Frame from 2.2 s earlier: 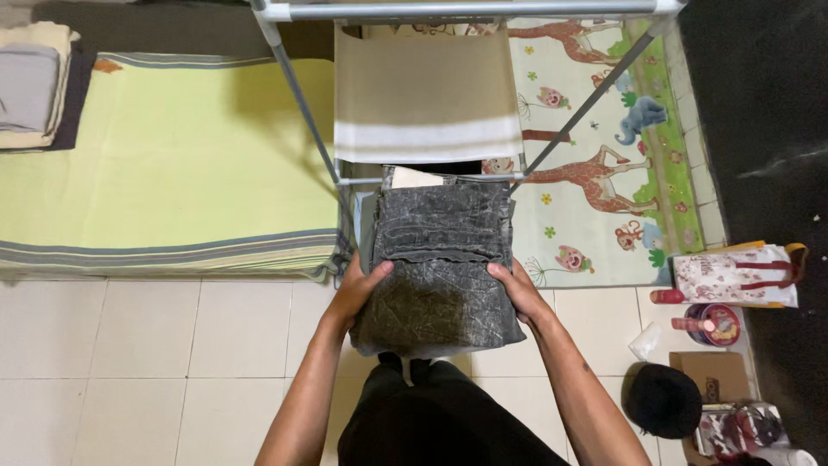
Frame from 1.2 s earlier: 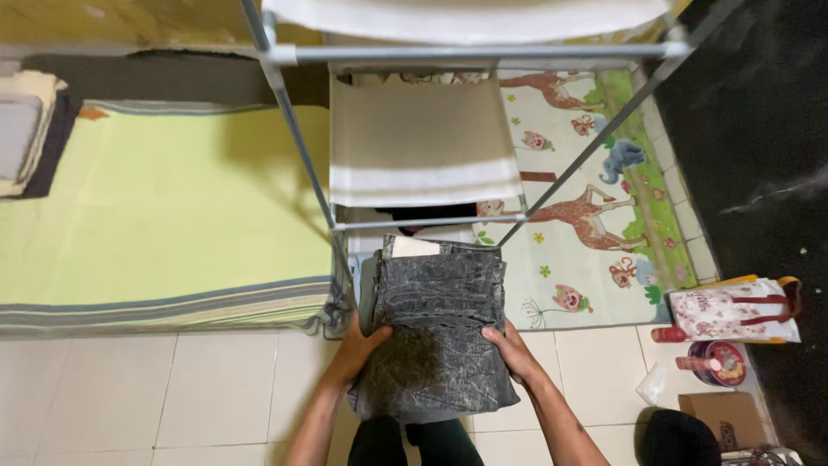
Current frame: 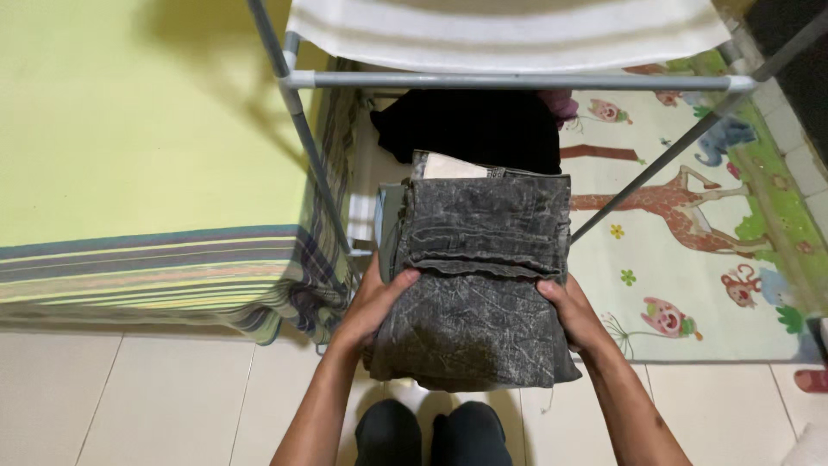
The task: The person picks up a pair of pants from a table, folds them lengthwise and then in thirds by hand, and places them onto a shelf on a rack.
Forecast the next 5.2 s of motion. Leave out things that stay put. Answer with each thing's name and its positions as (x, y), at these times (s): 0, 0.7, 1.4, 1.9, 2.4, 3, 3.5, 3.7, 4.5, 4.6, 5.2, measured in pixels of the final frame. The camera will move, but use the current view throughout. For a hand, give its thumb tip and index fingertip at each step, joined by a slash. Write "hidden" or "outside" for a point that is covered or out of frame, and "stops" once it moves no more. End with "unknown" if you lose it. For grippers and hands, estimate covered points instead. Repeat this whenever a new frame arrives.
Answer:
stack of folded dark gray jeans: (476, 272) (464, 207) (456, 131) (445, 170) (441, 205) (434, 201) (433, 196) (424, 180) (422, 173) stops
left hand: (415, 274)/(400, 243) (398, 201)/(393, 190) (410, 106)/(402, 115) (404, 138)/(384, 144) (396, 178)/(393, 176) (397, 176)/(382, 182) (393, 182)/(362, 189) (380, 187)/(370, 192) outside outside outside
right hand: (542, 282)/(528, 265) (521, 206)/(511, 201) (512, 121)/(501, 128) (497, 152)/(487, 157) (490, 172)/(485, 176) (480, 178)/(481, 179) (491, 175)/(498, 186) (496, 176)/(494, 190) outside outside outside

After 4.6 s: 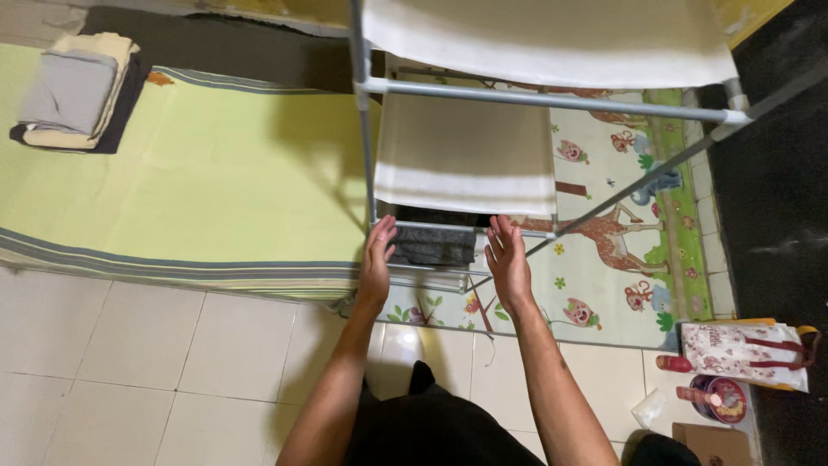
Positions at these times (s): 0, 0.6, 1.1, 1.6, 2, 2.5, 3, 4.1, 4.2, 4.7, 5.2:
left hand: (378, 234)/(388, 217) (272, 220)/(296, 205) (208, 216)/(237, 203) (147, 198)/(181, 184) (66, 185)/(112, 174) (45, 218)/(44, 192) (39, 225)/(33, 197) outside outside (11, 142)/(4, 120) (49, 110)/(45, 113)
right hand: (519, 229)/(501, 216) (414, 236)/(407, 219) (361, 228)/(360, 214) (308, 209)/(312, 196) (229, 199)/(242, 189) (127, 214)/(169, 199) (137, 231)/(163, 208) (43, 176)/(73, 156) (46, 171)/(74, 151) (60, 134)/(96, 124) (61, 109)/(117, 121)

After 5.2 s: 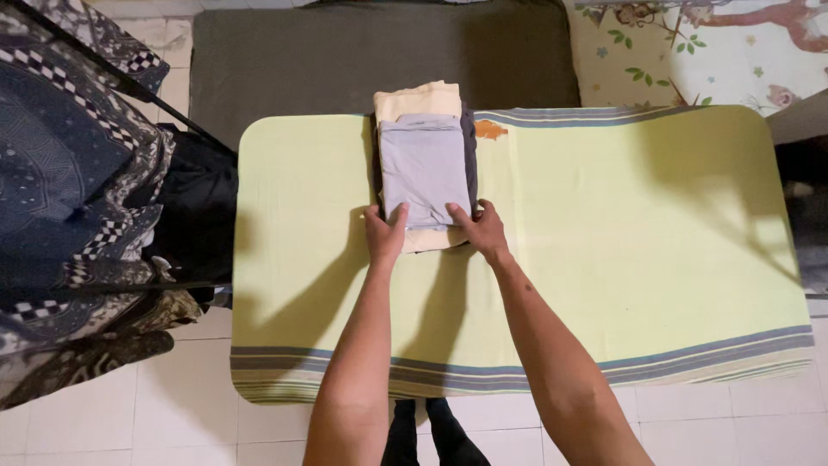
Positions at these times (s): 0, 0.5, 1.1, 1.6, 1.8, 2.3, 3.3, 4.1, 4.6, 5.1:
stack of folded light gray, cream and charcoal clothes: (424, 170) (425, 173) (424, 175) (428, 184) (432, 196) (430, 191) (435, 199) (435, 251) (452, 314) (561, 347)
left hand: (405, 207)/(375, 206) (412, 201)/(387, 212) (403, 203)/(411, 206) (407, 207)/(421, 214) (393, 191)/(411, 199) (381, 178)/(405, 176) (406, 179)/(415, 192) (410, 228)/(403, 195) (420, 288)/(421, 258) (509, 313)/(495, 280)
right hand: (452, 208)/(482, 202) (452, 205)/(470, 204) (449, 202)/(449, 213) (455, 217)/(457, 209) (459, 231)/(463, 221) (460, 223)/(465, 211) (463, 245)/(475, 217) (468, 310)/(500, 255) (488, 383)/(529, 323) (589, 413)/(621, 342)

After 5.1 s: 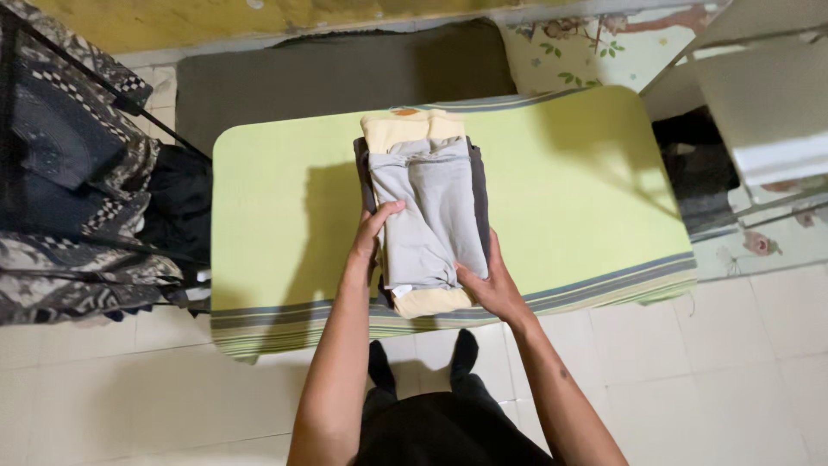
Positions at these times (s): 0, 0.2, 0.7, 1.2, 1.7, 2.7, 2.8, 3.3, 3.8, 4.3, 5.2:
stack of folded light gray, cream and charcoal clothes: (426, 214) (453, 216) (512, 215) (570, 211) (632, 198) (717, 190) (727, 196) (770, 235) (820, 238) outside outside
left hand: (398, 203)/(395, 189) (427, 206)/(422, 192) (486, 206)/(476, 188) (545, 203)/(527, 184) (606, 191)/(583, 173) (710, 186)/(672, 169) (719, 193)/(677, 174) (728, 226)/(705, 208) (780, 240)/(761, 226) (766, 254)/(779, 232) outside
right hand: (455, 266)/(481, 220) (491, 266)/(514, 218) (551, 269)/(571, 222) (608, 264)/(623, 219) (674, 251)/(686, 204) (760, 239)/(770, 193) (779, 241)/(780, 192) outside outside outside outside

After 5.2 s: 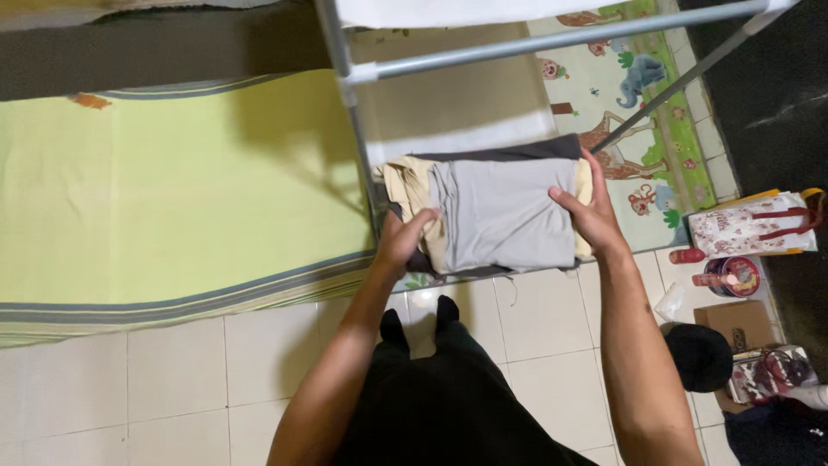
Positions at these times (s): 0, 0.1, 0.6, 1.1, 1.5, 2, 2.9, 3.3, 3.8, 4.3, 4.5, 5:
stack of folded light gray, cream and charcoal clothes: (489, 212) (492, 188) (488, 109) (457, 89) (447, 87) (434, 76) (433, 79) (440, 85) (442, 81) (453, 93) stops
left hand: (435, 212)/(434, 205) (435, 193)/(433, 185) (416, 125)/(405, 121) (396, 83)/(380, 72) (391, 70)/(377, 61) (377, 59)/(363, 54) (430, 84)/(425, 67) (445, 75)/(436, 54) (442, 85)/(433, 63) (431, 86)/(416, 62) (444, 111)/(427, 85) (451, 179)/(430, 153)
right hand: (551, 193)/(578, 150) (549, 172)/(578, 129) (526, 97)/(541, 73) (497, 69)/(511, 46) (488, 60)/(494, 43) (471, 48)/(479, 38) (442, 81)/(439, 60) (451, 77)/(452, 54) (453, 78)/(455, 54) (465, 83)/(469, 59) (475, 106)/(478, 81) (501, 156)/(499, 136)

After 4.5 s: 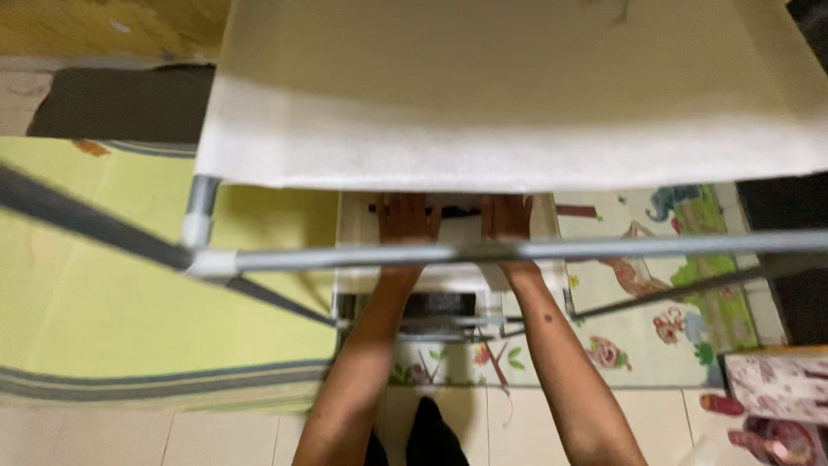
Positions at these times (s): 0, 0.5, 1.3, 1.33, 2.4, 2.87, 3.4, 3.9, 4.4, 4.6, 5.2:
stack of folded light gray, cream and charcoal clothes: (455, 205) (455, 205) (449, 204) (449, 203) (446, 195) (441, 206) (443, 207) (443, 194) (440, 120) stops
left hand: (445, 208)/(429, 176) (433, 303)/(411, 266) (407, 181)/(384, 169) (406, 181)/(386, 170) (411, 175)/(383, 163) (415, 179)/(385, 165) (415, 181)/(380, 165) (411, 170)/(367, 153) (417, 133)/(359, 111) (417, 132)/(358, 111) (407, 148)/(371, 113)
right hand: (485, 206)/(493, 178) (502, 286)/(505, 255) (493, 178)/(505, 165) (493, 177)/(506, 164) (488, 173)/(507, 160) (480, 177)/(502, 163) (480, 176)/(505, 161) (481, 171)/(510, 155) (492, 129)/(529, 107) (493, 129)/(531, 106) (505, 152)/(530, 125)

